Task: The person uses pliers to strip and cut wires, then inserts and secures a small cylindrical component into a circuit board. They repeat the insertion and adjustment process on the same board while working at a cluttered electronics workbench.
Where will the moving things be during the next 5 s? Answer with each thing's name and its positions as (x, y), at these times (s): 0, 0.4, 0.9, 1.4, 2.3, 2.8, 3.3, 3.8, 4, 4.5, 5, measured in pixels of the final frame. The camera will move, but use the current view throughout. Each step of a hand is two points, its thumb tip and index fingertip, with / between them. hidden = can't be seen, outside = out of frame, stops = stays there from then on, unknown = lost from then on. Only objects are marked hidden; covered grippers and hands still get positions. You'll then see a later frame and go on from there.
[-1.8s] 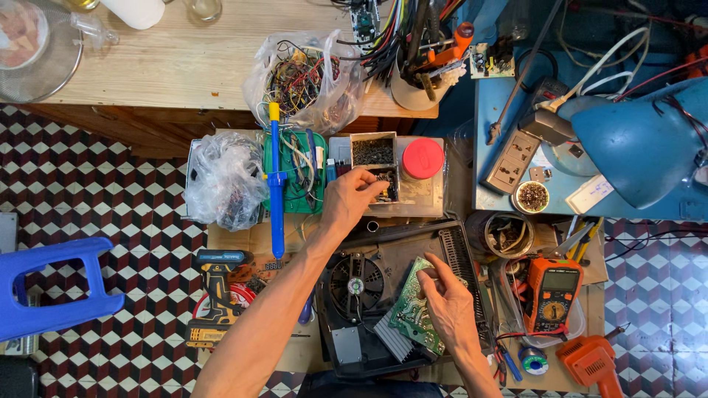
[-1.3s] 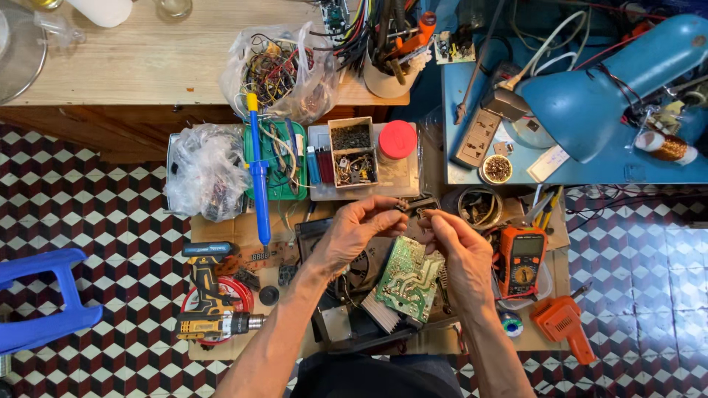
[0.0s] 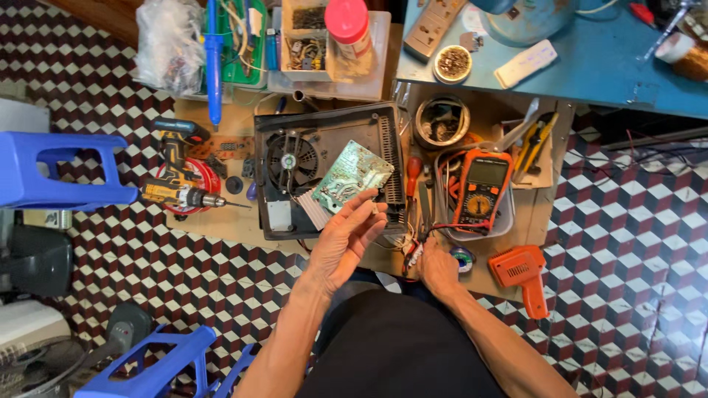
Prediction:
small metal-tabbed electronic component: (375, 207) (368, 196) (393, 156) (430, 91) (434, 46) (434, 47) (437, 48) (436, 52) (436, 52) (435, 52) (425, 84)
red and black needle-nose pliers: (426, 230) (422, 226) (436, 267) (507, 178) (478, 26) (473, 41) (457, 43) (455, 44) (455, 45) (456, 41) (454, 69)
left hand: (363, 206)/(373, 194) (352, 194)/(370, 182) (389, 159)/(388, 143) (418, 91)/(426, 82) (431, 29)/(439, 32) (428, 32)/(439, 37) (427, 35)/(440, 29) (426, 39)/(438, 32) (427, 39)/(437, 31) (425, 41)/(438, 33) (415, 74)/(422, 74)
right hand: (420, 256)/(432, 245) (422, 257)/(433, 248) (452, 268)/(455, 265) (484, 234)/(465, 219) (458, 107)/(447, 119) (454, 113)/(445, 119) (443, 117)/(434, 124) (442, 117)/(433, 126) (441, 118)/(432, 126) (441, 116)/(433, 124) (446, 137)/(449, 115)

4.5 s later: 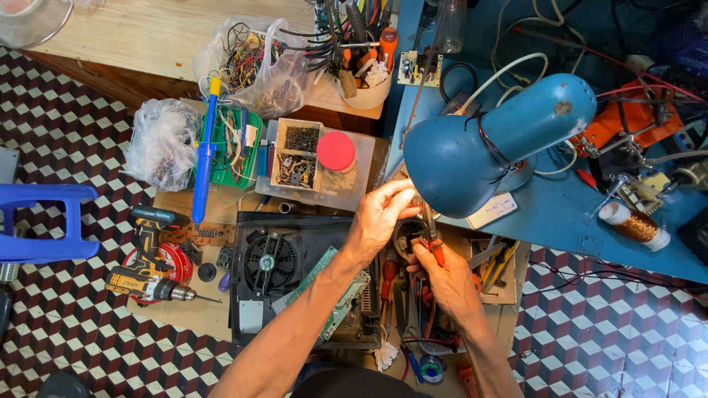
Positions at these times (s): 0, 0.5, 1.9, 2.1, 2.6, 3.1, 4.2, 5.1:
small metal-tabbed electronic component: (418, 199) (408, 218) (422, 211) (421, 212) (421, 212) (421, 211) (417, 218) (415, 242)
red and black needle-nose pliers: (434, 241) (433, 263) (440, 256) (440, 256) (439, 256) (438, 256) (443, 273) (432, 304)
left hand: (410, 191)/(421, 183) (400, 212)/(406, 207) (413, 208)/(421, 199) (413, 208)/(420, 200) (412, 209)/(420, 200) (412, 209)/(420, 200) (404, 218)/(412, 209) (407, 235)/(424, 231)
right hand: (420, 247)/(412, 247) (424, 270)/(427, 246) (432, 262)/(439, 237) (431, 261)/(439, 237) (430, 262)/(438, 237) (430, 264)/(438, 238) (432, 278)/(437, 250) (435, 309)/(414, 318)

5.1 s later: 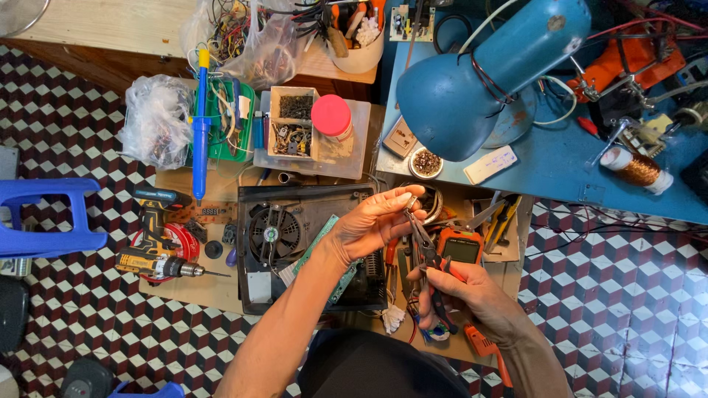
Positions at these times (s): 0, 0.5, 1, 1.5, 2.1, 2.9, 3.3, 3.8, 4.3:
small metal-tabbed electronic component: (412, 202) (412, 207) (413, 210) (381, 254) (347, 303) (312, 307) (317, 303) (324, 275) (338, 277)
red and black needle-nose pliers: (431, 263) (433, 267) (435, 270) (418, 301) (386, 336) (326, 360) (323, 351) (344, 343) (341, 336)
left hand: (403, 196)/(421, 191) (404, 200)/(424, 198) (405, 203)/(425, 201) (303, 236)/(318, 229) (330, 312)/(353, 304) (297, 310)/(320, 302) (304, 296)/(326, 294) (307, 274)/(330, 267) (324, 277)/(333, 269)
right hand: (435, 267)/(415, 278) (437, 273)/(415, 283) (436, 275)/(417, 289) (413, 305)/(406, 321) (380, 345)/(386, 361) (318, 361)/(317, 378) (311, 353)/(308, 368) (330, 346)/(330, 339) (333, 342)/(320, 329)

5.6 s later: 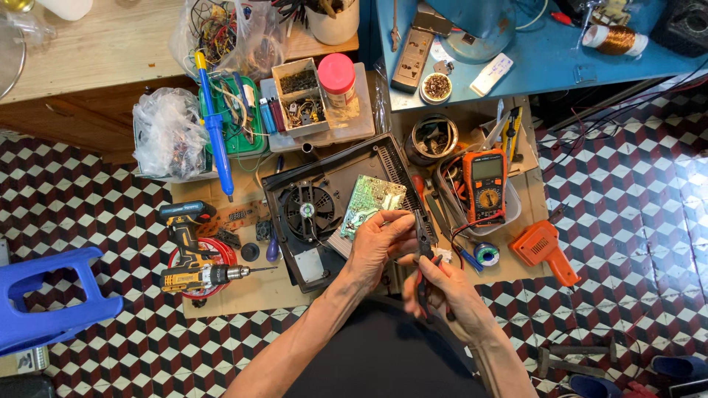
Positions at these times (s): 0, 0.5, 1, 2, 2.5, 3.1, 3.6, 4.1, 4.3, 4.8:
small metal-tabbed electronic component: (415, 219) (410, 215) (407, 219) (415, 217) (411, 215) (412, 215) (411, 215) (412, 217) (415, 223) (385, 232)
red and black needle-nose pliers: (426, 259) (435, 269) (427, 267) (433, 265) (429, 267) (430, 264) (429, 264) (432, 262) (437, 264) (459, 242)
left hand: (405, 219)/(408, 217) (404, 221)/(405, 213) (402, 226)/(404, 217) (405, 226)/(408, 218) (401, 221)/(403, 214) (402, 222)/(404, 214) (401, 222)/(403, 214) (403, 225)/(405, 218) (404, 223)/(409, 221) (384, 245)/(382, 225)
right hand: (427, 258)/(406, 264) (435, 274)/(412, 278) (428, 271)/(406, 280) (432, 269)/(422, 287) (430, 270)/(411, 285) (431, 267)/(413, 283) (431, 266)/(414, 285) (434, 264)/(423, 287) (435, 268)/(428, 291) (458, 254)/(469, 258)

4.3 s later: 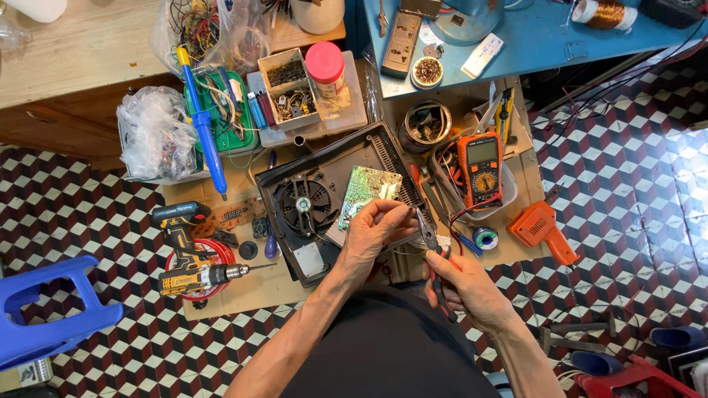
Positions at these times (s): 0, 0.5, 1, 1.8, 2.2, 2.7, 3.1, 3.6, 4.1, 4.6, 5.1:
small metal-tabbed electronic component: (410, 210) (381, 222) (367, 225) (410, 244) hidden hidden hidden hidden hidden hidden hidden
red and black needle-nose pliers: (434, 250) (454, 229) (431, 215) stops
red and black analog multimeter test leads: (586, 105) (586, 105) (586, 105) (586, 105) (586, 105) (586, 105) (586, 105) (586, 105) (586, 105) (586, 105) (638, 56)
left hand: (399, 211)/(404, 209) (380, 234)/(377, 214) (367, 236)/(363, 218) (401, 242)/(405, 243) (338, 250)/(342, 246) (389, 245)/(390, 244) (396, 246)/(394, 239) (375, 282)/(378, 284) (430, 241)/(436, 247) (507, 218)/(503, 230) (619, 94)/(603, 90)
right hand: (433, 254)/(426, 277) (453, 240)/(465, 244) (424, 232)/(423, 225) (431, 243)/(422, 237) (495, 206)/(493, 210) (434, 174)/(428, 182) (430, 196)/(425, 171) (452, 231)/(454, 237) (515, 219)/(504, 235) (620, 153)/(597, 164) (637, 51)/(635, 52)

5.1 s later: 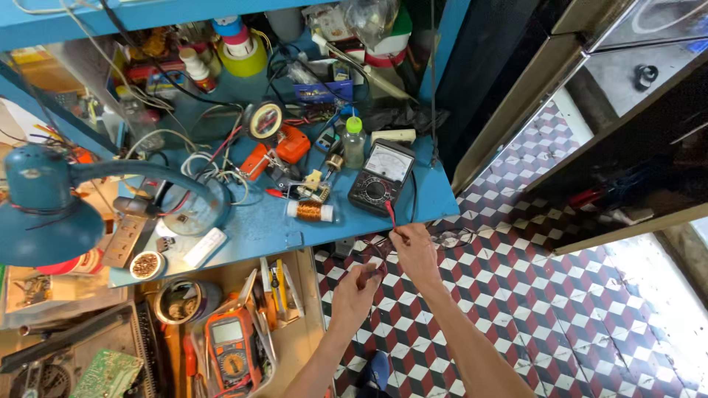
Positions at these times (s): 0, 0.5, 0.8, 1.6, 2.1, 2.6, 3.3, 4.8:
red and black analog multimeter test leads: (393, 238) (418, 219) (418, 260) (419, 396) outside outside outside outside
left hand: (377, 278)/(372, 268) (393, 246)/(391, 245) (385, 222)/(394, 243) (396, 357)/(404, 335) (388, 359)/(417, 376) (296, 358)/(298, 371) (279, 385)/(294, 387) (206, 331)/(219, 313)
right hand: (391, 232)/(396, 230) (411, 239)/(402, 235) (388, 308)/(388, 313) (450, 294)/(421, 305) (498, 395)/(456, 384) outside outside (278, 338)/(280, 328)

